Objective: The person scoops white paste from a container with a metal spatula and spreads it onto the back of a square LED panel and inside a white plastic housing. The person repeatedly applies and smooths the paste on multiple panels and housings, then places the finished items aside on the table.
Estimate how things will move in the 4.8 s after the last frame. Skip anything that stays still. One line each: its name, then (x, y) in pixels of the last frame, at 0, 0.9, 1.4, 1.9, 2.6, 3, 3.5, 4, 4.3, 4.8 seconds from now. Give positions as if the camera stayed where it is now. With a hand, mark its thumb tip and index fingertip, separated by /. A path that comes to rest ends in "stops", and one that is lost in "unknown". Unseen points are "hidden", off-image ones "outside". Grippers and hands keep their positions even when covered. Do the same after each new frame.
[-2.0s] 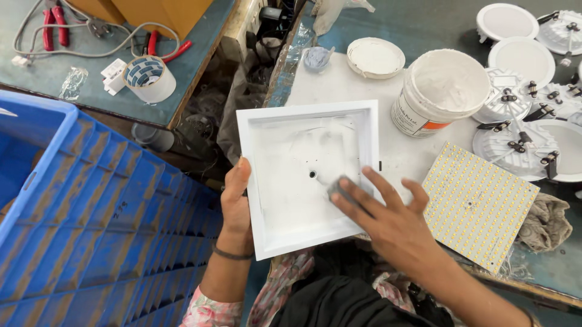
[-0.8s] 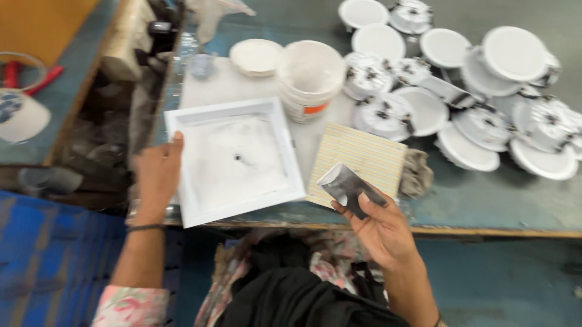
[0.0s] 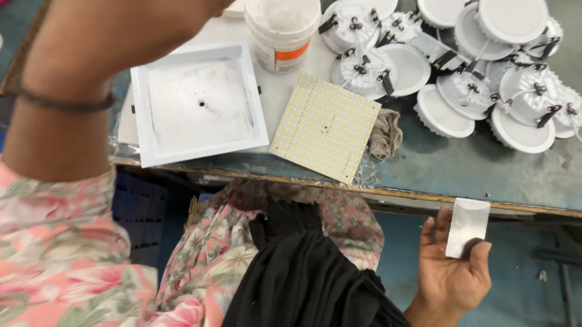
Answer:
square LED panel with metal back: (326, 128) (308, 57) (276, 126) (284, 151) (285, 148) (286, 141) (288, 126) (292, 115) (281, 105) (287, 112)
flat metal spatula: (467, 228) (407, 186) (403, 130) (339, 118) (303, 113) (375, 101) (299, 140) (362, 121) (378, 119) (296, 128)
left hand: (230, 30)/(226, 24) (296, 93)/(305, 44) (236, 85)/(249, 80) (263, 119)/(276, 103) (270, 118)/(284, 100) (266, 106)/(278, 85) (269, 93)/(288, 81) (249, 75)/(271, 73) (245, 71)/(258, 51) (260, 78)/(272, 62)
right hand: (491, 240)/(477, 210) (434, 197)/(414, 168) (417, 142)/(406, 106) (355, 136)/(357, 105) (307, 142)/(309, 108) (384, 123)/(407, 86) (306, 175)/(337, 122) (378, 138)/(367, 108) (388, 130)/(381, 102) (297, 153)/(301, 119)

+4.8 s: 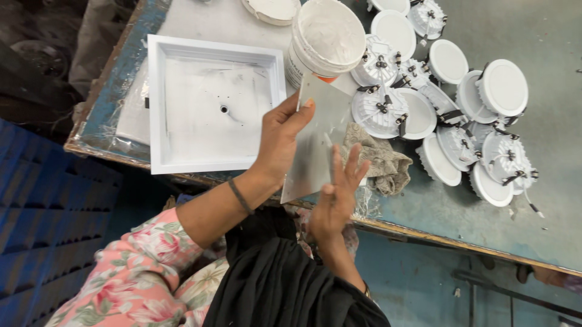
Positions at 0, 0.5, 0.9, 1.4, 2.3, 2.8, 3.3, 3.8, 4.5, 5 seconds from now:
square LED panel with metal back: (318, 138) (317, 136) (317, 137) (316, 143) (314, 145) (315, 148) (307, 148) (124, 84) (121, 94) (123, 95)
flat metal spatula: (330, 159) (300, 170) (298, 170) (303, 186) (340, 189) (342, 162) (372, 147) outside (328, 22) (320, 21)
left hand: (313, 104)/(322, 90) (311, 101)/(324, 90) (306, 100)/(320, 93) (304, 98)/(320, 98) (303, 103)/(320, 102) (305, 112)/(319, 116) (285, 116)/(312, 115) (34, 60)/(61, 16) (32, 63)/(47, 48) (27, 70)/(39, 58)
right hand: (326, 183)/(335, 151) (294, 196)/(301, 165) (306, 191)/(297, 173) (313, 213)/(298, 191) (346, 194)/(336, 183) (331, 164)/(339, 163) (375, 145)/(384, 145) outside (327, 17)/(339, 15) (322, 18)/(334, 10)

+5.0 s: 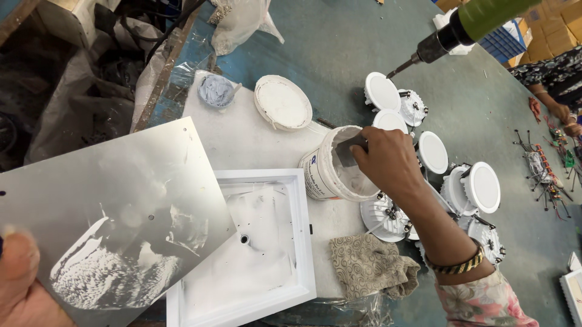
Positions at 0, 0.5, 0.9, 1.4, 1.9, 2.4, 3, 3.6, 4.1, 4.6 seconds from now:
square LED panel with metal back: (123, 223) (115, 222) (118, 220) (131, 215) (150, 280) (192, 304) (279, 300) (280, 294) (292, 292) (319, 313)
flat metal spatula: (350, 149) (357, 148) (347, 146) (353, 152) (388, 170) (415, 175) (321, 277) (329, 283) (367, 297) (384, 258)
left hand: outside/(11, 188) outside/(13, 188) outside/(20, 188) (12, 229)/(47, 198) outside/(67, 226) outside/(162, 226) (196, 278)/(280, 240) (200, 286)/(272, 238) (233, 285)/(291, 240) (274, 290)/(311, 265)
right hand: (353, 148)/(364, 141) (360, 147)/(367, 138) (353, 144)/(360, 142) (359, 154)/(356, 150) (401, 171)/(405, 164) (427, 182)/(434, 176) (349, 299)/(336, 293) (359, 326)/(337, 307) (392, 313)/(390, 300) (391, 261)/(393, 255)

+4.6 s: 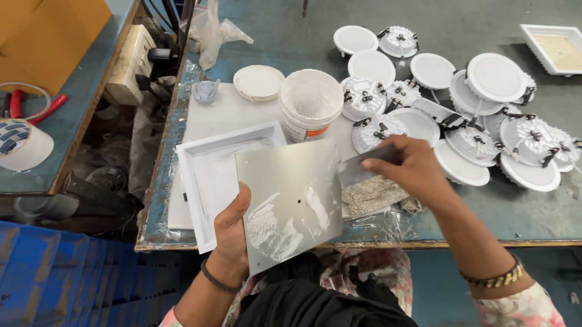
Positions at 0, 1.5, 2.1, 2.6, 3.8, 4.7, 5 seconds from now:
square LED panel with metal back: (291, 203) (286, 187) (299, 189) (304, 192) (319, 198) (318, 192) (316, 185)
flat metal spatula: (366, 164) (347, 232) (345, 142) (340, 151) (371, 141) (372, 163) (332, 173)
left hand: (242, 186)/(279, 173) (241, 190)/(281, 169) (283, 226)/(281, 182) (296, 235)/(293, 187) (303, 241)/(310, 184) (301, 228)/(307, 178) (301, 223)/(310, 169)
right hand: (370, 164)/(376, 160) (350, 234)/(333, 222) (341, 150)/(335, 132) (333, 160)/(327, 137) (377, 140)/(372, 122) (369, 168)/(376, 156) (334, 205)/(329, 171)

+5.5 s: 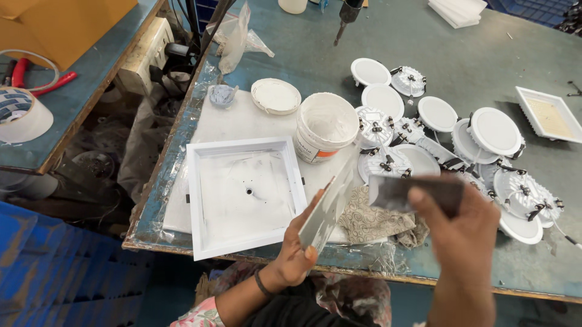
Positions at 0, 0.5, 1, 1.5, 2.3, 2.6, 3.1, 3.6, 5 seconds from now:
square LED panel with metal back: (330, 204) (335, 224) (334, 204) (338, 206) (333, 198) (332, 198) (330, 202) (333, 191) (327, 199)
flat metal spatula: (411, 194) (386, 176) (406, 193) (397, 199) (361, 242) (383, 166) (367, 178) (348, 217) (330, 273)
left hand: (316, 247)/(323, 191) (325, 252)/(338, 201) (308, 224)/(322, 188) (316, 228)/(328, 184) (320, 231)/(324, 181) (317, 230)/(322, 179) (321, 231)/(323, 181) (325, 222)/(325, 172) (293, 172)/(315, 149)
right hand: (410, 192)/(416, 177) (384, 169)/(388, 137) (409, 195)/(416, 192) (390, 198)/(392, 183) (360, 235)/(353, 216) (381, 170)/(378, 152) (363, 183)/(361, 162) (344, 220)/(340, 201) (340, 276)/(318, 255)

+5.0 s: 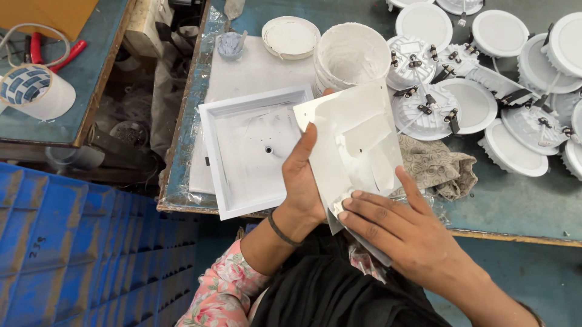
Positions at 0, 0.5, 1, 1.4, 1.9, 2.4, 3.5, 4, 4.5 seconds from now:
square LED panel with metal back: (353, 153) (354, 152) (357, 142) (354, 143) (348, 145) (345, 146) (322, 143) (321, 130) (309, 129)
flat metal spatula: (359, 232) (372, 136) (363, 219) (385, 136) (358, 227) (388, 126) (362, 141) (397, 152) (345, 209)
left hand: (309, 125)/(336, 94) (317, 129)/(353, 96) (313, 111)/(339, 79) (315, 116)/(340, 79) (302, 121)/(331, 83) (291, 120)/(324, 85) (266, 117)/(298, 81) (266, 133)/(287, 79) (270, 179)/(265, 110)
right hand: (371, 234)/(344, 214) (377, 145)/(358, 119) (382, 222)/(348, 204) (403, 153)/(376, 128) (370, 227)/(340, 203) (407, 138)/(376, 118) (388, 148)/(350, 130) (395, 160)/(382, 139) (351, 218)/(338, 190)

